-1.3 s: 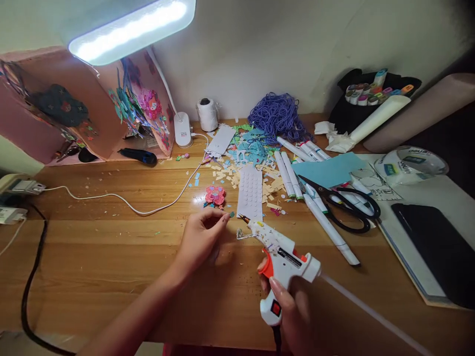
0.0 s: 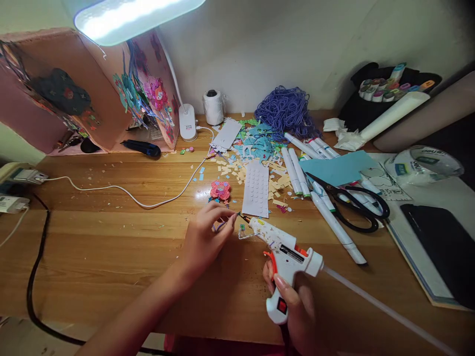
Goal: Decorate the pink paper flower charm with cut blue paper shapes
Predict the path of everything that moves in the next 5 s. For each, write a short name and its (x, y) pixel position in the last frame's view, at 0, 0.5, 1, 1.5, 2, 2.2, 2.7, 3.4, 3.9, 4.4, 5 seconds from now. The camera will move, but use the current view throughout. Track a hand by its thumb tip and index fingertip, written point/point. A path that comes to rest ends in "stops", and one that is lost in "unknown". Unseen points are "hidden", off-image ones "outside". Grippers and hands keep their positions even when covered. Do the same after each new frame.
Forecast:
white hot glue gun: (286, 257) (285, 229) (125, 180) (130, 173) stops
small blue paper shape: (237, 215) (208, 220) (15, 310) (121, 266) (178, 256) (180, 253) (214, 205) (215, 211) stops
left hand: (235, 216)/(239, 220) (207, 224)/(207, 228) (1, 318)/(20, 315) (106, 270)/(118, 273) (177, 254)/(183, 261) (179, 250)/(187, 258) (236, 253)/(218, 222) (233, 254)/(220, 226) (233, 254)/(220, 226) (230, 254)/(219, 225) (126, 187)/(122, 195)
right hand: (271, 268)/(271, 285) (267, 245)/(260, 256) (100, 186)/(97, 197) (119, 217)/(122, 220) (172, 249)/(169, 258) (175, 244)/(175, 253) (216, 202)/(217, 205) (216, 205)/(218, 210) (214, 205)/(215, 206) (214, 202)/(213, 204) (247, 235)/(244, 238)

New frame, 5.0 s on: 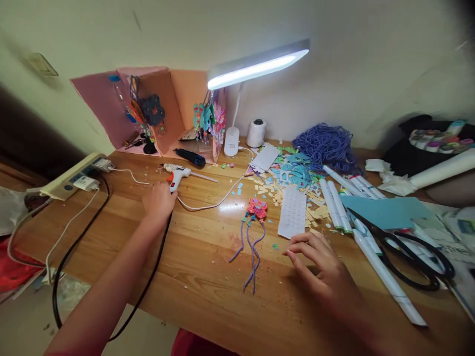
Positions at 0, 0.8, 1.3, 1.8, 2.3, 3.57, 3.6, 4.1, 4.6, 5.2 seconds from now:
white hot glue gun: (177, 175) (336, 253) (360, 259) (320, 258) (315, 260) (314, 259) (314, 258) (216, 199) (175, 175) (175, 175)
small blue paper shape: (275, 246) (275, 246) (271, 235) (267, 222) (260, 219) (263, 220) (263, 220) (170, 246) (180, 250) (272, 279)
left hand: (180, 186)/(175, 192) (296, 266)/(301, 272) (273, 248)/(277, 254) (272, 223)/(268, 224) (265, 221)/(262, 220) (262, 225)/(267, 223) (262, 225)/(266, 224) (167, 255)/(166, 249) (173, 253)/(179, 251) (271, 277)/(273, 288)
right hand: (292, 255)/(288, 257) (332, 263)/(310, 256) (347, 262)/(329, 268) (316, 270)/(300, 278) (310, 271)/(298, 277) (308, 268)/(299, 279) (308, 268)/(298, 278) (198, 215)/(198, 217) (171, 189)/(171, 188) (294, 283)/(275, 283)

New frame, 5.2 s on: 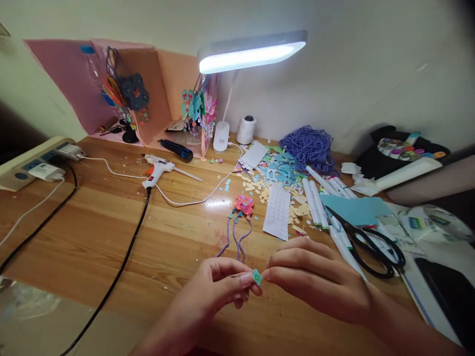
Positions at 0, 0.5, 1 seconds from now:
small blue paper shape: (257, 277) (272, 279) (255, 219)
left hand: (256, 275)/(258, 286) (268, 277)/(271, 290) (255, 262)/(255, 238)
right hand: (280, 280)/(261, 281) (306, 284)/(283, 283) (261, 221)/(260, 225)

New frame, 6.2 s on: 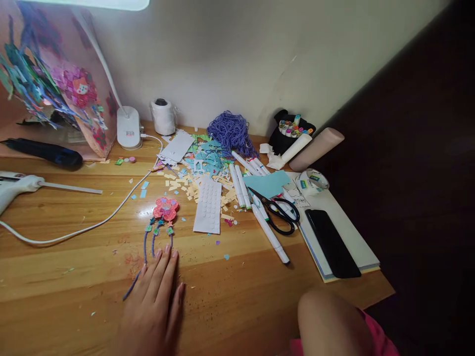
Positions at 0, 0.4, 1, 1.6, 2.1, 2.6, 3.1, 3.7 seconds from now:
white hot glue gun: (10, 187) (10, 187) (10, 187) (10, 187) (10, 187) (10, 187) (10, 187) (1, 198)
left hand: (182, 290)/(181, 254) (173, 291)/(177, 260) (106, 300)/(133, 303) (120, 337)/outside (170, 321)/(174, 274) (161, 336)/(182, 335) outside outside

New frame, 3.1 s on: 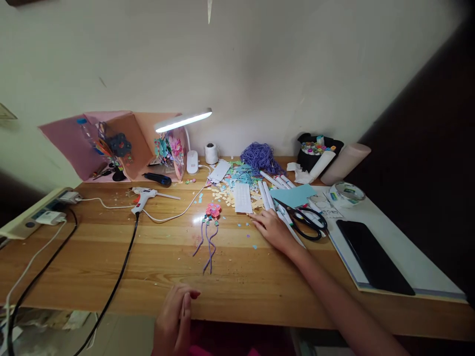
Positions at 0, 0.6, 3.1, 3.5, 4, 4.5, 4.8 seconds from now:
white hot glue gun: (144, 196) (144, 198) hidden (234, 233) (235, 235) (237, 237) (239, 239)
small blue-green paper shape: hidden hidden (190, 196) (191, 203) (194, 205) stops
left hand: (187, 301)/(197, 299) (142, 212)/(129, 214) (186, 194)/(189, 201) (190, 202)/(191, 205) (192, 204)/(193, 207) stops
right hand: (254, 221)/(247, 217) (262, 216)/(259, 215) unknown

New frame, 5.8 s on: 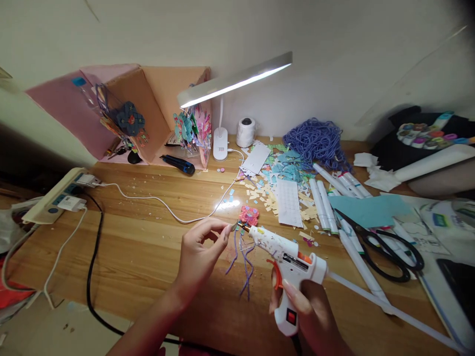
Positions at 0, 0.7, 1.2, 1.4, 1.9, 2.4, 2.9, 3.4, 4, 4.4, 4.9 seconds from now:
white hot glue gun: (292, 264) (231, 216) (158, 182) (166, 184) stops
small blue-green paper shape: (235, 227) (149, 233) (137, 259) (192, 249) (244, 243) stops
left hand: (231, 229)/(232, 234) (140, 240)/(141, 239) (110, 282)/(112, 276) (183, 258)/(186, 259) (245, 250)/(243, 262) (241, 247)/(241, 258) (241, 246)/(243, 257) (240, 249)/(243, 258) (243, 256)/(244, 241) (244, 256)/(244, 242) (241, 264)/(245, 244)
right hand: (277, 276)/(272, 308) (214, 232)/(208, 241) (143, 191)/(143, 190) (224, 210)/(217, 216) (270, 246)/(260, 246) (271, 248)/(262, 249) (272, 248)/(263, 250) (272, 249)/(262, 251) (272, 250)/(263, 252) (271, 250)/(261, 252) (269, 253)/(258, 255)

